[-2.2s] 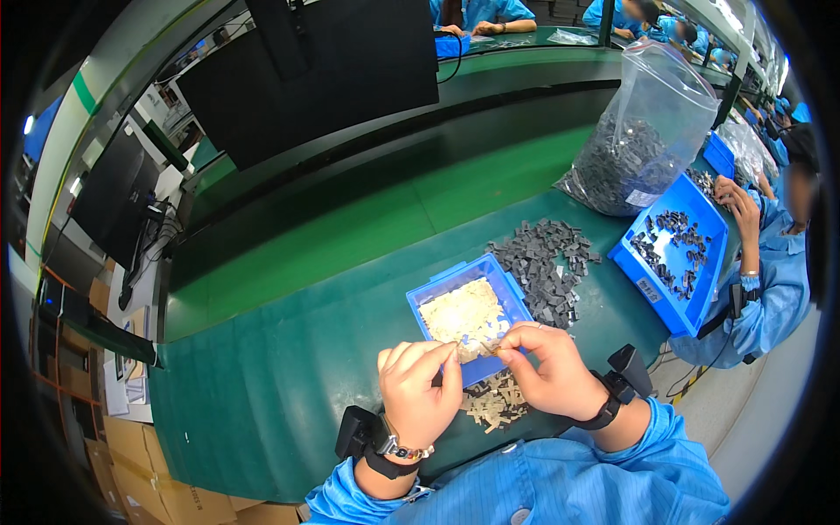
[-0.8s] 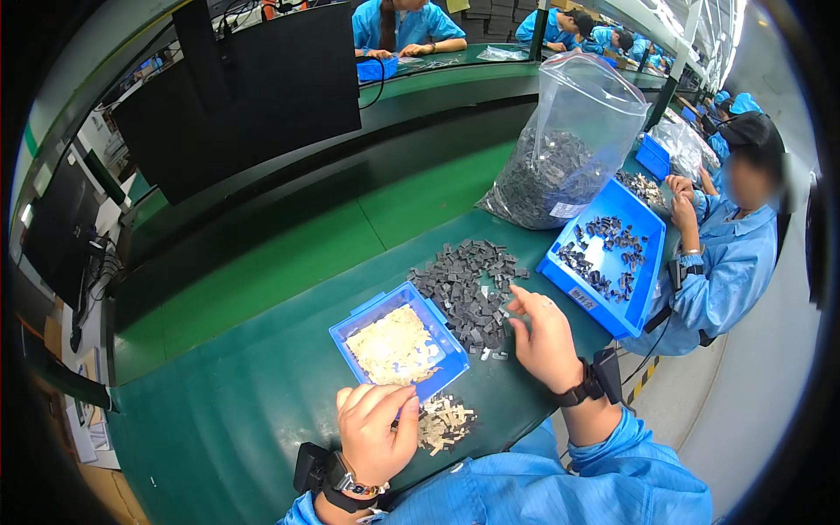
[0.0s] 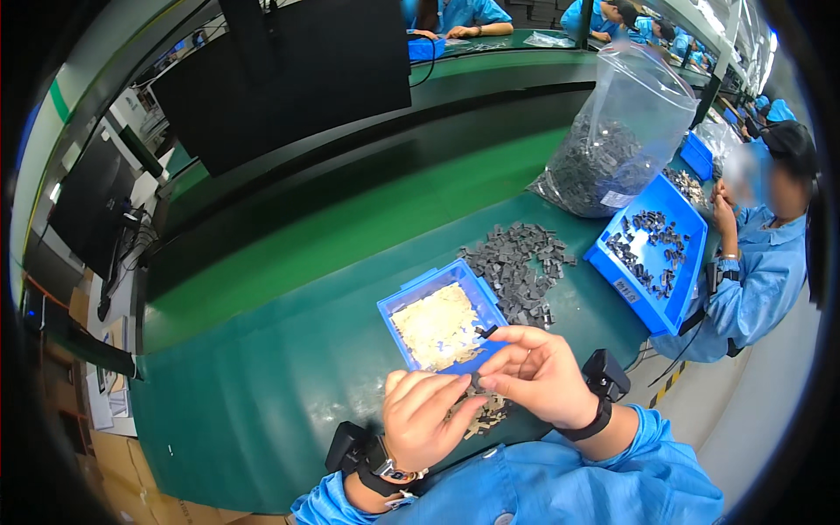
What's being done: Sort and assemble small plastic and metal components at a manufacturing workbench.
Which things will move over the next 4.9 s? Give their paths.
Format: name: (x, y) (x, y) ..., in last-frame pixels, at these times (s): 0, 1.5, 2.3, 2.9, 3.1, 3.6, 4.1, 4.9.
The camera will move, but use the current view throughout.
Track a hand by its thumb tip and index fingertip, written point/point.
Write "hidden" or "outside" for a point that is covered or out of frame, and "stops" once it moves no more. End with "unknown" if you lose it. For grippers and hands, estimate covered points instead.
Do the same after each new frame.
small black adhesive pad: (490, 331) (479, 372) (455, 385) hidden hidden hidden hidden hidden
small dark gray plastic piece: (478, 383) (466, 385) (454, 392) hidden hidden hidden hidden hidden
left hand: (477, 397)/(465, 382) (443, 388)/(457, 382) (436, 385)/(441, 382) (453, 385)/(439, 387) (430, 391)/(433, 381) (406, 379)/(399, 360) (422, 373)/(422, 342) (426, 375)/(428, 340)
right hand: (486, 382)/(483, 333) (478, 386)/(478, 383) (456, 395)/(448, 379) (493, 362)/(494, 349) (593, 283)/(600, 265) (529, 316)/(523, 303) (520, 360)/(512, 354) (500, 396)/(494, 392)

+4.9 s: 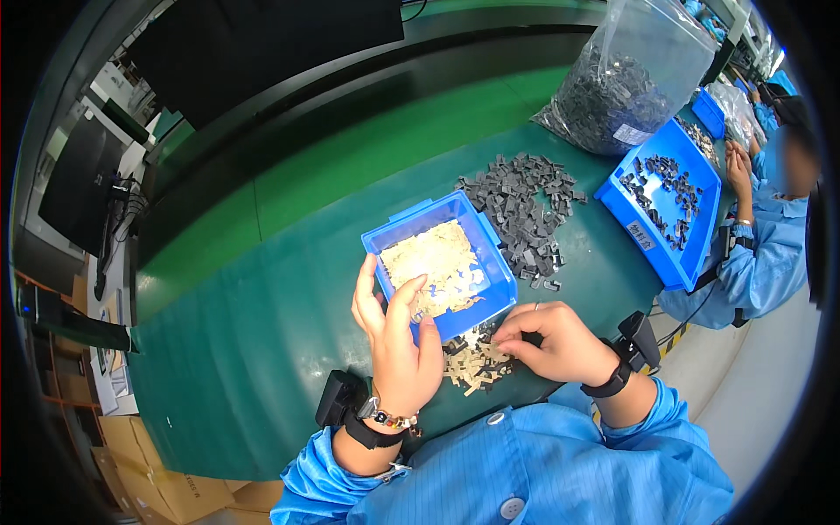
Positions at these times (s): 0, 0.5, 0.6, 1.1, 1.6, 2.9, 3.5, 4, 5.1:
small adhesive pad with tan backing: hidden hidden hidden hidden (455, 322) hidden (442, 306) (441, 309) hidden
left hand: (420, 321)/(421, 280) (419, 326)/(422, 300) (433, 329)/(437, 301) (450, 325)/(454, 299) (454, 334)/(450, 326) (439, 325)/(438, 320) (439, 321)/(434, 318) (440, 323)/(437, 313) (426, 322)/(429, 318)
right hand: (502, 347)/(496, 341) (499, 355)/(502, 344) (504, 358)/(509, 350) (513, 343)/(508, 340) (469, 319)/(459, 309) (469, 289)/(465, 286) (466, 312)/(452, 307) (455, 313)/(450, 313) (441, 323)/(435, 317)

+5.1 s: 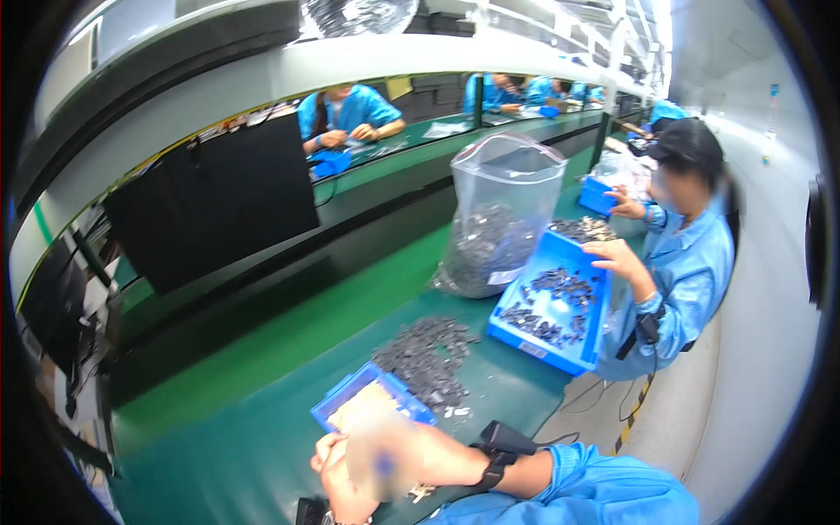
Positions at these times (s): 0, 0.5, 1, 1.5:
small adhesive pad with tan backing: hidden (391, 440) (394, 438) (390, 458)
right hand: (384, 453)/(379, 449) (404, 444)/(399, 443) (407, 439)/(403, 438) (399, 460)/(391, 454)

